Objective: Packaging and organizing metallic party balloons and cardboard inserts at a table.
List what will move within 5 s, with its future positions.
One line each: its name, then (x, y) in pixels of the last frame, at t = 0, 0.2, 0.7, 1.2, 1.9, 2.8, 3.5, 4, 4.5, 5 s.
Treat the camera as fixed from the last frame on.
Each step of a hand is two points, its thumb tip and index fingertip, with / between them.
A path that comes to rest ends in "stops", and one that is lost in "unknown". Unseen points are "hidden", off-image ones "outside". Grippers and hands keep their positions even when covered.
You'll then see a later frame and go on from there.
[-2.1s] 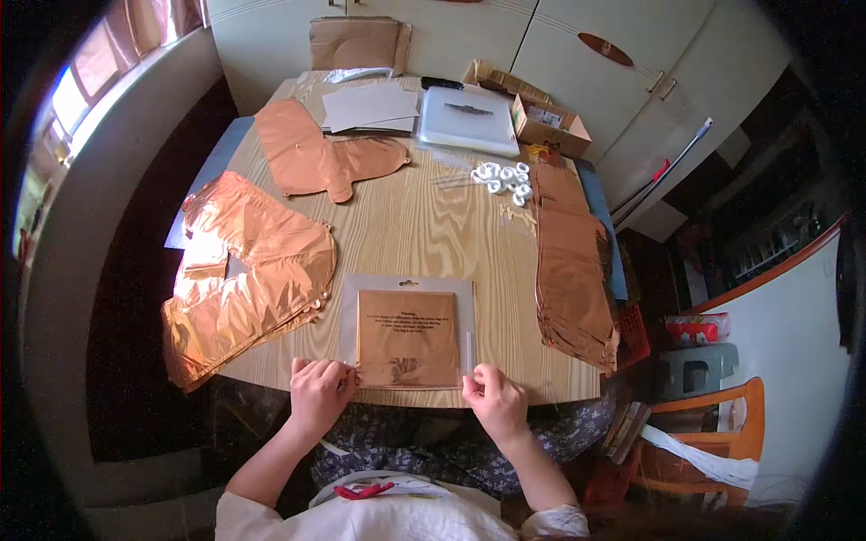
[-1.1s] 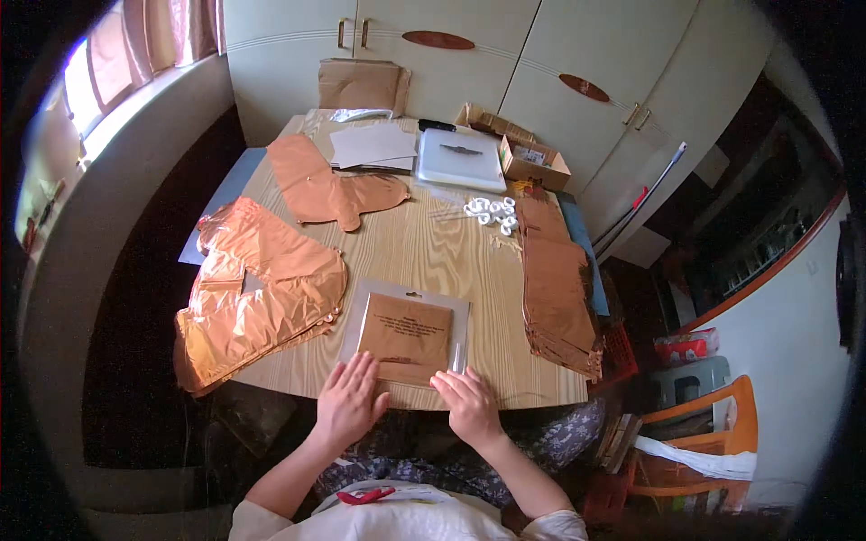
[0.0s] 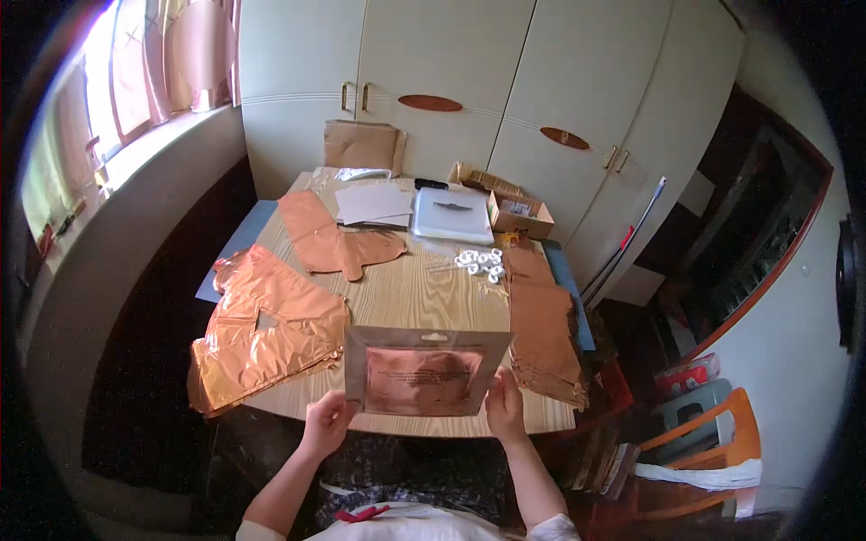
clear plastic package of folded balloons: (424, 372) (428, 397) (425, 374) (448, 405) (678, 342) (604, 397) hidden hidden hidden hidden
copper foil letter A balloon: (280, 325) (280, 325) (280, 325) (280, 325) (280, 325) (280, 325) (280, 325) (280, 325) (280, 325) (267, 312)
left hand: (354, 405)/(355, 398) (367, 391)/(367, 368) (380, 384)/(382, 377) (397, 397)/(404, 394) (495, 436)/(514, 413) (484, 436)/(494, 419) (482, 442)/(480, 435) (235, 445)/(232, 444) (209, 368)/(197, 357) (332, 361)/(312, 329)
right hand: (489, 380)/(484, 372) (490, 379)/(488, 373) (469, 387)/(477, 385) (525, 410)/(543, 381) (678, 366)/(687, 362) (616, 393)/(618, 397) (533, 392)/(510, 408) (683, 421)/(692, 401) (384, 380)/(361, 367) (337, 355)/(324, 329)

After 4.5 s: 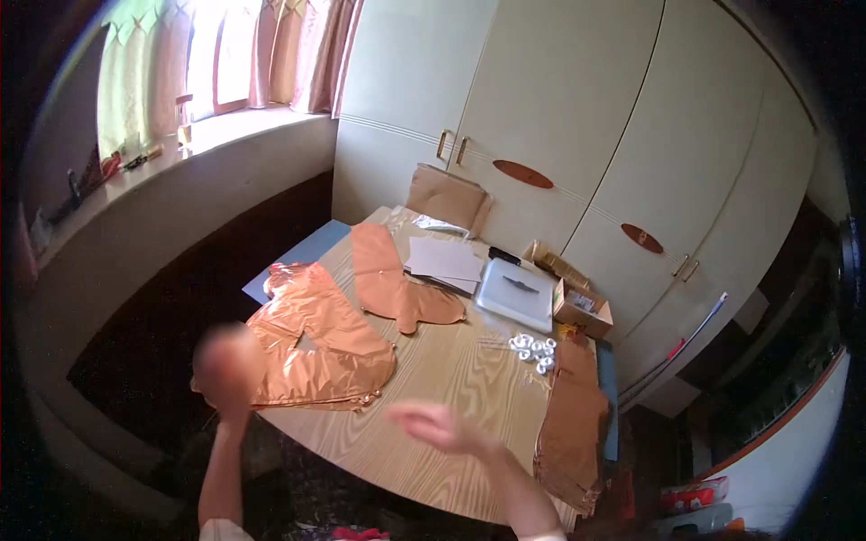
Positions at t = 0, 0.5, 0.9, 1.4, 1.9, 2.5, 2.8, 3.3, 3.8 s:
copper foil letter A balloon: (319, 346) (314, 330) (312, 336) (312, 339) (322, 336) (226, 279) (194, 197) (423, 425) (448, 399)
left hand: (239, 360)/(231, 346) (363, 400)/(353, 362) (332, 372)/(331, 368) (204, 350)/(197, 347) (354, 372)/(347, 369) (164, 245)/(163, 245) (183, 199)/(176, 193) (389, 492)/(390, 478) (420, 312)/(419, 300)
right hand: (410, 440)/(392, 421) (369, 395)/(365, 367) (369, 390)/(374, 351) (372, 383)/(369, 361) (379, 377)/(393, 349) (370, 385)/(371, 371) (374, 386)/(378, 368) (434, 395)/(456, 357) (508, 429)/(506, 430)

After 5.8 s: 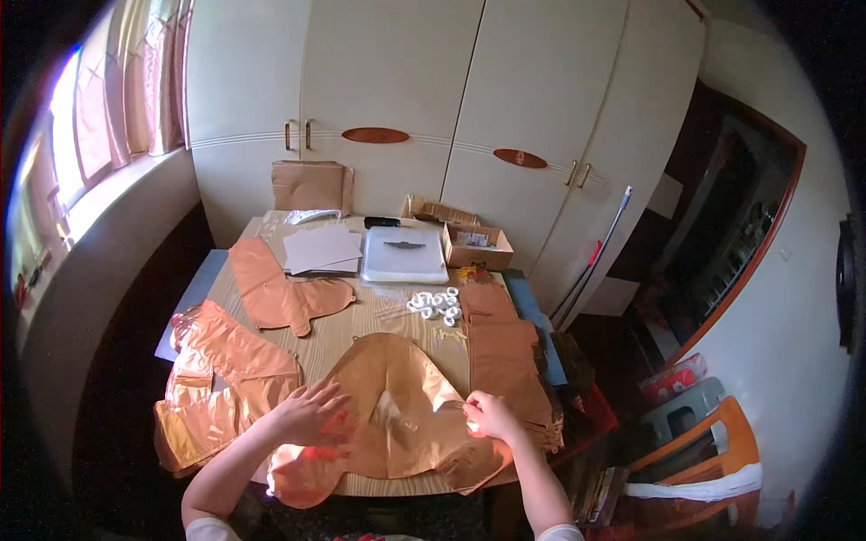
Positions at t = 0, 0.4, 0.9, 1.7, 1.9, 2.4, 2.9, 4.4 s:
copper foil letter A balloon: (392, 413) (381, 412) (391, 408) (301, 468) stops
copper foil leaf-shaped balloon: (507, 362) (507, 362) (507, 362) (497, 377) (499, 378) (501, 377) (503, 374) (597, 387)
left hand: (344, 442)/(346, 398) (343, 467)/(341, 421) (340, 454)/(340, 410) (479, 358)/(481, 344) (484, 358)/(480, 350) (490, 362)/(475, 356) (478, 358)/(475, 341) (489, 351)/(484, 320)
right hand: (463, 405)/(469, 408) (457, 416)/(465, 414) (485, 368)/(490, 349) (498, 354)/(496, 351) (498, 354)/(497, 351) (496, 356)/(493, 352) (520, 346)/(515, 348) (629, 370)/(622, 369)

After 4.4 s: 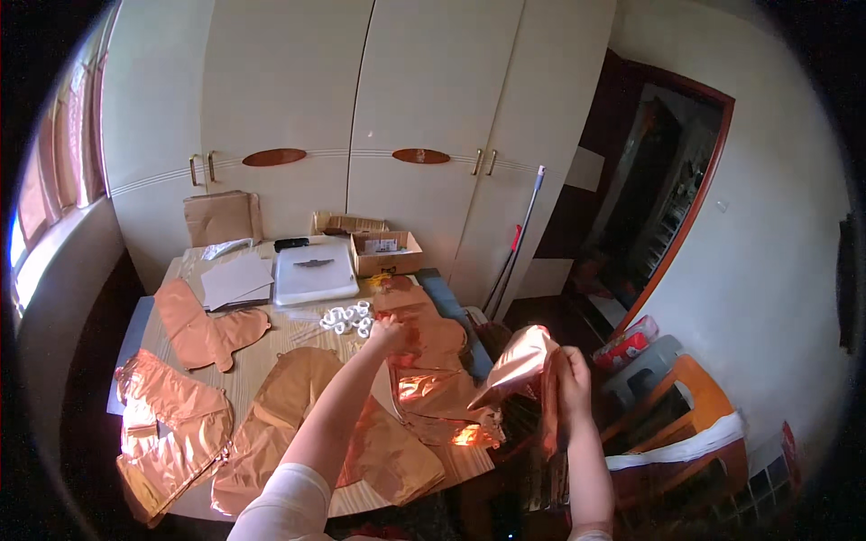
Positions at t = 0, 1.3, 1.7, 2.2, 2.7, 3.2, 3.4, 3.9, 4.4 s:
copper foil leaf-shaped balloon: (525, 376) (398, 376) (313, 421) (318, 434) (311, 436) stops
left hand: (418, 355)/(409, 325) (331, 336)/(327, 324) (289, 450)/(282, 422) (279, 411)/(255, 372) (300, 436)/(292, 400) (295, 442)/(287, 405) (296, 441)/(288, 406) stops
right hand: (559, 353)/(551, 353) (362, 411)/(352, 406) (324, 465)/(316, 459) (322, 484)/(317, 464) (361, 457)/(357, 430) (387, 455)/(387, 420) (402, 459)/(403, 427) (416, 465)/(415, 440) (422, 462)/(411, 454)

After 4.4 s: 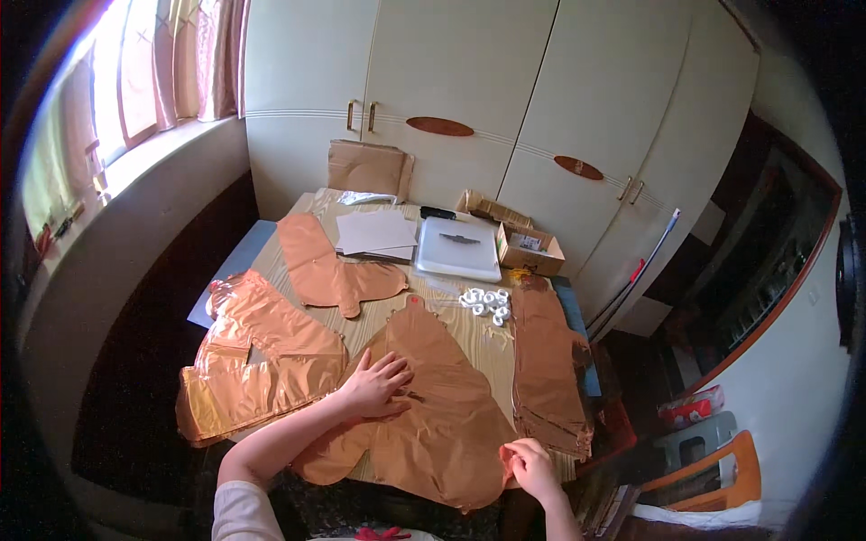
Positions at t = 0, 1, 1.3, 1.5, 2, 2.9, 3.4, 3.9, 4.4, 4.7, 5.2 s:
copper foil leaf-shaped balloon: (433, 410) (428, 409) (429, 407) (426, 407) (393, 383) stops
copper foil letter L balloon: (329, 275) (329, 275) (329, 275) (329, 275) (329, 275) (321, 267) (322, 266) (322, 265) (320, 262) (309, 233) (314, 229)
left hand: (406, 406)/(410, 371) (406, 409)/(410, 371) (408, 408)/(412, 369) (407, 408)/(410, 369) (322, 313)/(323, 298) (308, 310)/(306, 295) (310, 313)/(310, 291) (314, 316)/(312, 295) (317, 317)/(321, 303) stops
right hand: (514, 456)/(508, 445) (512, 446)/(510, 434) (490, 437)/(491, 421) (490, 438)/(490, 420) (395, 370)/(392, 350) (324, 295)/(330, 293) (331, 294)/(337, 286) (325, 295)/(326, 287) (329, 276)/(333, 274) (339, 220)/(337, 220) (363, 162)/(360, 156)

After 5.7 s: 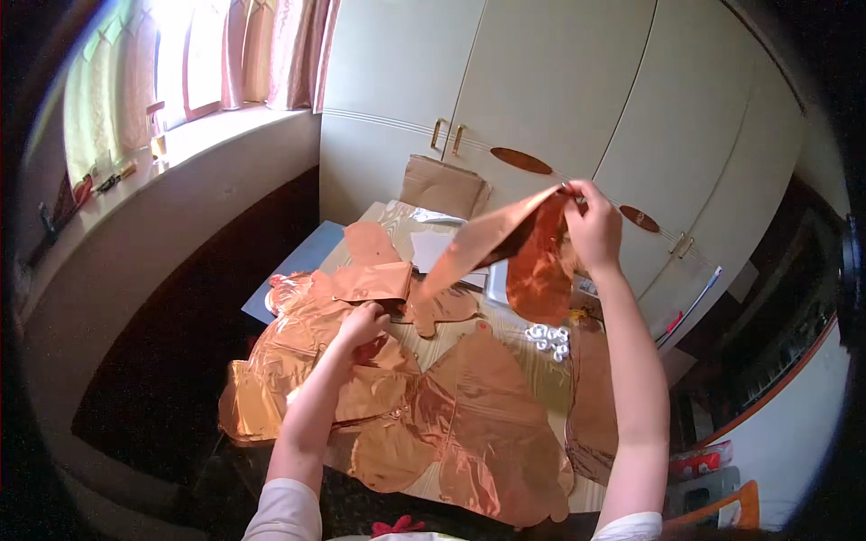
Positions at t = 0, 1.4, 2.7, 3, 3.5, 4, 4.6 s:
copper foil letter L balloon: (514, 250) (621, 389) (504, 408) (494, 426) (490, 432) stops
left hand: (386, 318)/(380, 311) (537, 430)/(541, 346) (465, 374)/(466, 368) (449, 381)/(454, 374) (462, 396)/(467, 373) (469, 431)/(482, 394) (468, 437)/(480, 398)
right hand: (568, 195)/(569, 184) (671, 337)/(675, 316) (476, 499)/(480, 497) (505, 446)/(502, 440) (516, 421)/(515, 409) stops

